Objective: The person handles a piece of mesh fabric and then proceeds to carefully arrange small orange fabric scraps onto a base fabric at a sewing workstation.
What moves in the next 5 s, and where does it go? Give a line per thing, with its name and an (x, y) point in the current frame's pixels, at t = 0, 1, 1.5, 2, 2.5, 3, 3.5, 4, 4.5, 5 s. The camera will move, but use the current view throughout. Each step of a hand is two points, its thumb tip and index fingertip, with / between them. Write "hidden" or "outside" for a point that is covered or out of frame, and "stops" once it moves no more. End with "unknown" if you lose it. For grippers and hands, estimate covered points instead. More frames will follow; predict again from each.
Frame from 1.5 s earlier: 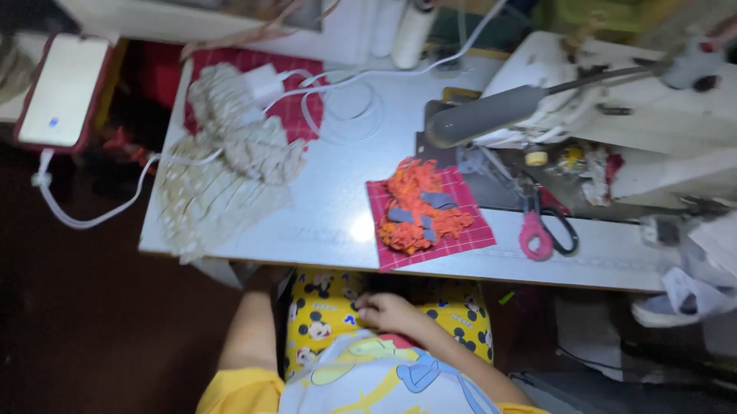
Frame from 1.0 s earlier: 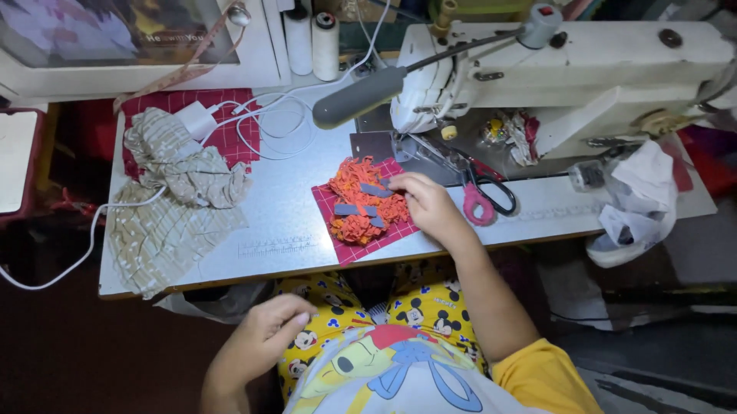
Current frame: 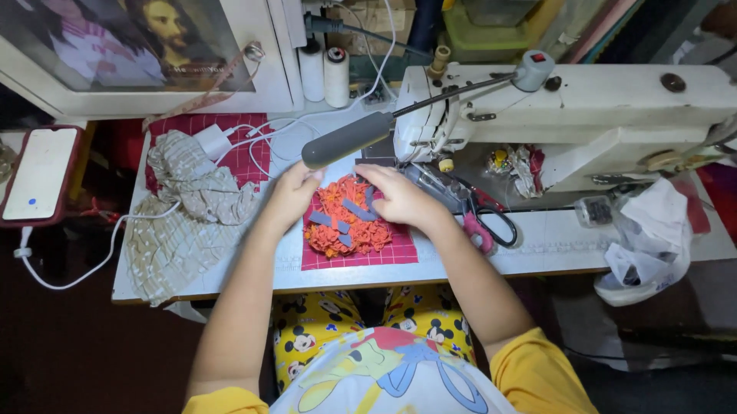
red checked fabric square: (358, 225) (336, 227) (333, 220) (336, 217) (343, 224) (342, 225) (341, 227) stops
pile of orange fabric scraps: (348, 219) (326, 209) (322, 199) (318, 201) (333, 210) (334, 206) (336, 213) (337, 219) (340, 221) (344, 222)
left hand: (315, 183)/(322, 173) (312, 165)/(314, 160) (307, 169)/(313, 167) (301, 168)/(310, 163) (306, 161)/(322, 155) (312, 193)/(320, 147) (306, 193)/(313, 136) (311, 199)/(311, 179) (310, 211)/(299, 210) (316, 209)/(311, 193)
right hand: (380, 197)/(359, 173) (352, 220)/(353, 202) (337, 220)/(327, 192) (332, 222)/(327, 194) (325, 179)/(326, 172) (333, 172)/(325, 155) (337, 170)/(336, 163) (346, 180)/(343, 164) (336, 191)/(337, 186) (341, 200)/(330, 188)

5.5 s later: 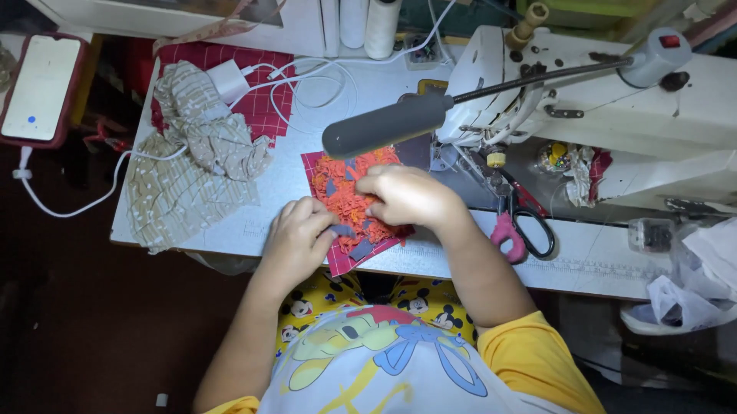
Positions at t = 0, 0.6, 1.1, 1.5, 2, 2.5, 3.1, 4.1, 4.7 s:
red checked fabric square: (355, 207) (356, 212) (348, 207) (347, 207) (328, 198) (327, 219) stops
pile of orange fabric scraps: (357, 195) (361, 200) (354, 196) (352, 195) (334, 189) (332, 209) stops
left hand: (331, 240)/(337, 224) (354, 241)/(352, 228) (367, 230)/(368, 224) (378, 216)/(378, 189) (344, 214)/(348, 206) (349, 213)/(349, 202) (347, 214)/(347, 202) (346, 212)/(344, 201) (319, 204)/(322, 198)
right hand: (366, 211)/(361, 199) (414, 238)/(411, 238) (406, 235)/(406, 239) (411, 197)/(392, 189) (468, 215)/(470, 218) (440, 181)/(445, 162) (443, 184)/(433, 176) (445, 184)/(439, 168) (445, 179)/(445, 170)

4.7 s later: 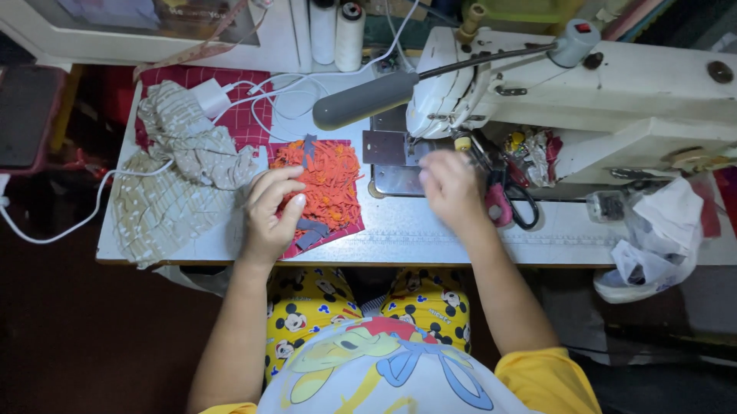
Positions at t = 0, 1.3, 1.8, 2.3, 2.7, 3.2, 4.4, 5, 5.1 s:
gray fabric strip: hidden (334, 239) (337, 233) (341, 226) (345, 218) (327, 196) (310, 192) stops
folded gray fabric strip: hidden (339, 248) (339, 248) (339, 248) (339, 248) (339, 248) (341, 249) (360, 229) (359, 227)
left hand: (307, 198)/(309, 193) (326, 258)/(323, 253) (352, 244)/(346, 243) (327, 238)/(329, 240) (341, 223)/(344, 227) (316, 202)/(317, 203) (333, 191)/(330, 192) (355, 241)/(354, 228) (360, 239)/(354, 225)
right hand: (420, 170)/(419, 162) (368, 259)/(373, 261) (360, 240)/(364, 243) (369, 230)/(372, 235) (353, 226)/(353, 225) (401, 183)/(395, 188) (350, 248)/(345, 247) (364, 227)/(360, 223) (364, 226)/(361, 222)

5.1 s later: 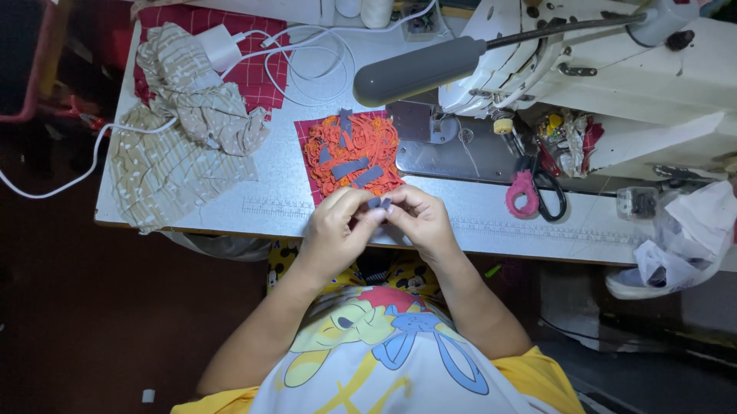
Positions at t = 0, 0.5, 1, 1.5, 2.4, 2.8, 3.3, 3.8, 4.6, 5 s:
red checked fabric square: (349, 168) (349, 168) (349, 168) (349, 168) (349, 168) (349, 168) (349, 168) (357, 187) (351, 178) (352, 175)
pile of orange fabric scraps: (354, 154) (354, 154) (354, 154) (354, 154) (354, 154) (354, 154) (354, 154) (353, 179) (348, 164) (350, 159)
folded gray fabric strip: (379, 204) (365, 204) (361, 180) (366, 174) (380, 200) (355, 213) (358, 205) (367, 199) stops
left hand: (381, 217)/(375, 202) (361, 205)/(362, 201) (350, 207)/(352, 195) (352, 214)/(352, 215) (351, 223)/(349, 224) (348, 227)/(346, 226) (353, 226)/(350, 211) (335, 158)/(319, 123) (312, 147)/(315, 137) (334, 149)/(331, 138)
right hand: (384, 204)/(381, 199) (376, 204)/(369, 195) (375, 177)/(372, 178) (373, 177)/(372, 176) (379, 206)/(373, 205) (368, 211)/(363, 209) (377, 200)/(370, 195) (367, 151)/(365, 126) (364, 130)/(369, 130) (371, 141)/(369, 135)

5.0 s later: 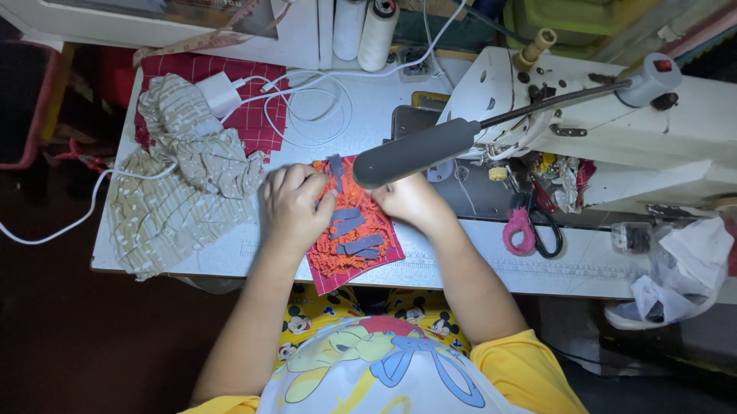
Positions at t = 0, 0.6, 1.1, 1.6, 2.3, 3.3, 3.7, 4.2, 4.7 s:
red checked fabric square: (349, 223) (348, 224) (347, 223) (346, 224) (343, 227) (356, 241) (354, 229) stops
pile of orange fabric scraps: (348, 216) (346, 218) (345, 215) (345, 216) (346, 220) (351, 238) (352, 222) stops
left hand: (331, 194)/(328, 184) (324, 187)/(309, 178) (314, 188)/(306, 179) (302, 183)/(308, 175) (356, 211)/(351, 179) (329, 214)/(324, 178) (310, 199)/(316, 181) (318, 187)/(308, 176) (335, 187)/(339, 181)
right hand: (367, 185)/(366, 178) (362, 193)/(360, 183) (355, 176)/(353, 170) (359, 172)/(353, 171) (372, 193)/(366, 196) (366, 217)/(360, 194) (362, 186)/(360, 165) (360, 178)/(356, 168) (364, 156)/(368, 155)

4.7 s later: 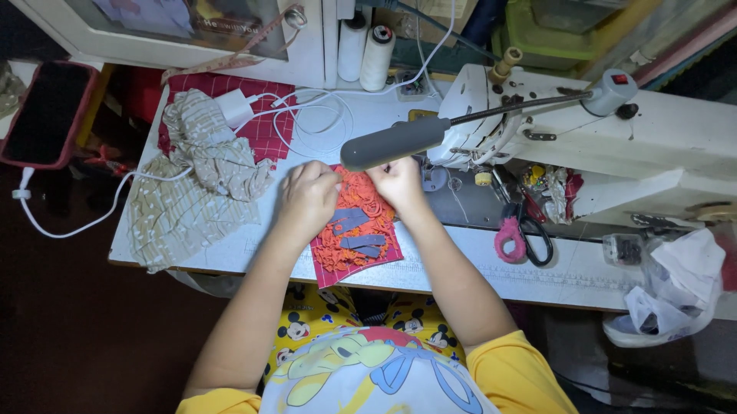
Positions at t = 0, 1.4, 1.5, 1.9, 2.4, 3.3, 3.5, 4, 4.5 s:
red checked fabric square: (351, 224) (351, 224) (351, 224) (351, 224) (351, 224) (347, 219) (349, 220) (341, 221) (332, 219)
left hand: (335, 188)/(339, 182) (307, 169)/(315, 171) (315, 181)/(322, 183) (337, 204)/(343, 201) (338, 189)/(334, 182) (367, 219)/(367, 184) (365, 213)/(369, 179) (371, 220)/(379, 192) (355, 201)/(348, 174)
right hand: (363, 162)/(367, 161) (381, 166)/(370, 163) (384, 162)/(374, 159) (379, 175)/(373, 174) (367, 190)/(369, 183) (381, 182)/(375, 178) (399, 195)/(391, 187) (384, 239)/(378, 224) (394, 233)/(391, 219)

